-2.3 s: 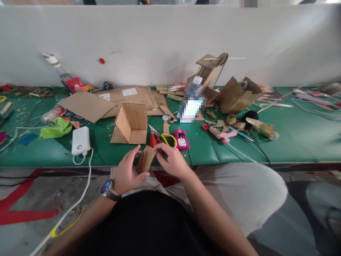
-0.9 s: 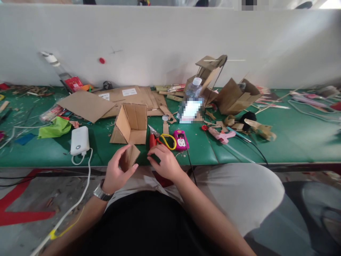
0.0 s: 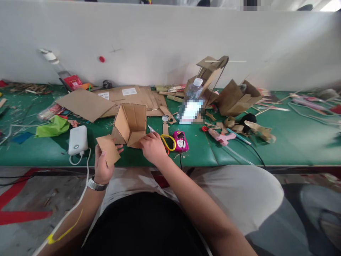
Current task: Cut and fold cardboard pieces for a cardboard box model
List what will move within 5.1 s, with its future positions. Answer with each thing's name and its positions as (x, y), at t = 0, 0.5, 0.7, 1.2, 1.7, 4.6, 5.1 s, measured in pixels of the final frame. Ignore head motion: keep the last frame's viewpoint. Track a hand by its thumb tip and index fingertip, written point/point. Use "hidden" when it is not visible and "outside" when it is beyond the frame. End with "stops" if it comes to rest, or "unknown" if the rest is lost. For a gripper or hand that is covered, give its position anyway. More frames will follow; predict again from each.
open cardboard box model: (131, 125) (131, 125) (131, 125) (128, 131) (130, 135) (130, 126) (127, 136)
rectangular cardboard piece: (109, 149) (103, 138) (110, 134) hidden hidden (84, 138) (84, 138)
small square cardboard piece: (137, 139) (136, 144) (141, 142) (132, 112) (132, 117) (130, 137) (126, 121)
left hand: (105, 149)/(107, 140) (114, 140)/(103, 131) (119, 137)/(107, 125) (111, 121)/(119, 98) (125, 125)/(126, 105) (131, 147)/(122, 118) (123, 140)/(124, 117)
right hand: (142, 144)/(140, 144) (135, 155)/(137, 141) (143, 153)/(141, 139) (136, 125)/(132, 112) (137, 129)/(132, 117) (139, 143)/(133, 144) (136, 133)/(128, 134)

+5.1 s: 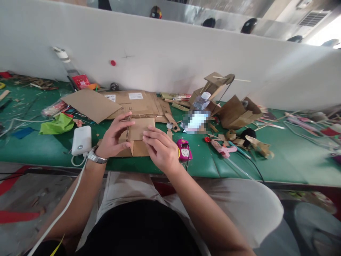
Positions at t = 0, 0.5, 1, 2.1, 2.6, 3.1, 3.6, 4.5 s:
open cardboard box model: (136, 142) (136, 143) (135, 143) (135, 144) (135, 144) (136, 144) (136, 144) (135, 131)
small square cardboard piece: (141, 129) (140, 129) (140, 128) (140, 129) (140, 129) (140, 128) (140, 128) (163, 130)
left hand: (133, 146)/(135, 123) (132, 142)/(131, 118) (132, 143)/(128, 115) (131, 144)/(129, 115) (132, 143)/(133, 118) (135, 141)/(134, 118) (137, 144)/(134, 118) (112, 135)/(114, 114)
right hand: (147, 141)/(139, 140) (146, 141)/(138, 141) (145, 140)/(138, 140) (146, 140)/(139, 139) (145, 139)/(138, 139) (145, 139)/(138, 139) (145, 139)/(138, 139) (166, 135)/(164, 135)

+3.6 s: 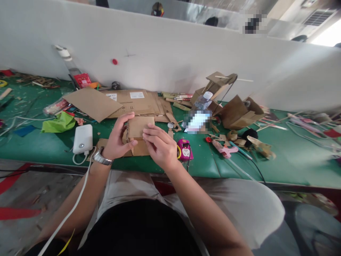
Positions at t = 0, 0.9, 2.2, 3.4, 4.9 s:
open cardboard box model: (137, 144) (136, 130) (136, 130) (129, 139) (136, 144)
rectangular cardboard piece: (102, 143) (102, 143) (147, 129) (145, 129) (145, 127)
small square cardboard piece: (141, 127) (164, 129) hidden hidden hidden
left hand: (139, 143)/(135, 117) (113, 134)/(115, 113) (132, 136)/(119, 106) (134, 144)/(133, 113) (135, 143)/(134, 113)
right hand: (146, 138)/(139, 138) (167, 134)/(165, 135) (157, 138)/(145, 132) (134, 152)/(140, 128) (156, 137)/(142, 131)

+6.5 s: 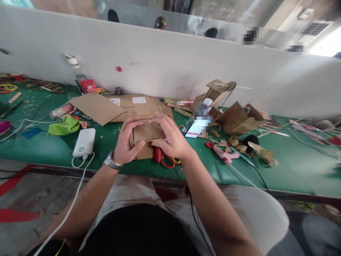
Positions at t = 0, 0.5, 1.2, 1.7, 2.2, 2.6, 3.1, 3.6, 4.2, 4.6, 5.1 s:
left hand: (146, 141)/(144, 124) (145, 141)/(143, 125) (145, 140)/(143, 125) (145, 142)/(142, 124) (147, 142)/(144, 124) (148, 143)/(144, 125) (148, 142)/(144, 125) (147, 140)/(143, 125) (147, 142)/(131, 113) (147, 141)/(139, 120) (148, 141)/(139, 118)
right hand: (158, 139)/(148, 125) (160, 140)/(160, 121) (159, 140)/(165, 122) (159, 140)/(164, 122) (159, 140)/(164, 122) (159, 140)/(164, 122) (159, 140)/(164, 122) (159, 139)/(164, 123) (158, 139)/(160, 125) (159, 139)/(159, 125) (163, 138)/(162, 124)

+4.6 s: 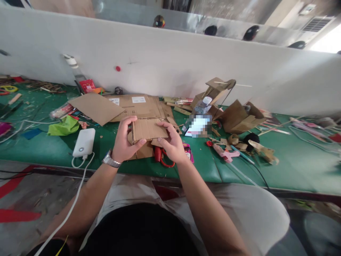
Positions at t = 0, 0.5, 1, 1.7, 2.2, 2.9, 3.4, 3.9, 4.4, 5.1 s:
open cardboard box model: (143, 149) (143, 149) (141, 139) (144, 139) (144, 139) (144, 139) (144, 139) (144, 139) (137, 144) (138, 146)
rectangular cardboard piece: (150, 129) (151, 129) (161, 131) (159, 167) (154, 175) (144, 173) (156, 189) (161, 134) (150, 131) (150, 130)
red and yellow scissors: (167, 157) (167, 157) (167, 157) (167, 157) (167, 157) (170, 154) (187, 179) (186, 135) (173, 127) (172, 126)
left hand: (146, 140)/(137, 119) (146, 140)/(138, 118) (142, 146)/(135, 116) (145, 160)/(148, 146) (149, 166)/(143, 175) (144, 158)/(140, 163) (155, 177)/(160, 169) unknown
right hand: (158, 138)/(158, 124) (162, 137)/(161, 123) (171, 132)/(175, 124) (170, 160)/(169, 149) (173, 160)/(167, 158) (172, 162)/(170, 147) (179, 190)/(177, 172) (173, 135)/(180, 131) (160, 128)/(167, 124) (159, 128)/(167, 124)

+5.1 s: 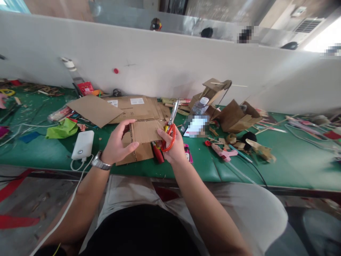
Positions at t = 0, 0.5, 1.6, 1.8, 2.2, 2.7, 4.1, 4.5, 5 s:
open cardboard box model: (137, 147) (137, 147) (134, 147) (135, 147) (134, 148) (134, 148) hidden (135, 148) (131, 138)
rectangular cardboard piece: (149, 132) (148, 132) (148, 130) (148, 131) (147, 130) (147, 130) (147, 129) (147, 130) (154, 166)
red and yellow scissors: (170, 127) (170, 127) (170, 125) (170, 124) (169, 125) (169, 125) (171, 124) (176, 136) (191, 147)
right hand: (158, 129)/(165, 125) (158, 129)/(165, 125) (157, 128)/(165, 123) (157, 127)/(165, 122) (155, 128)/(164, 122) (155, 127)/(165, 122) (163, 121)/(166, 123) (172, 134)/(172, 134) (174, 152)/(183, 143)

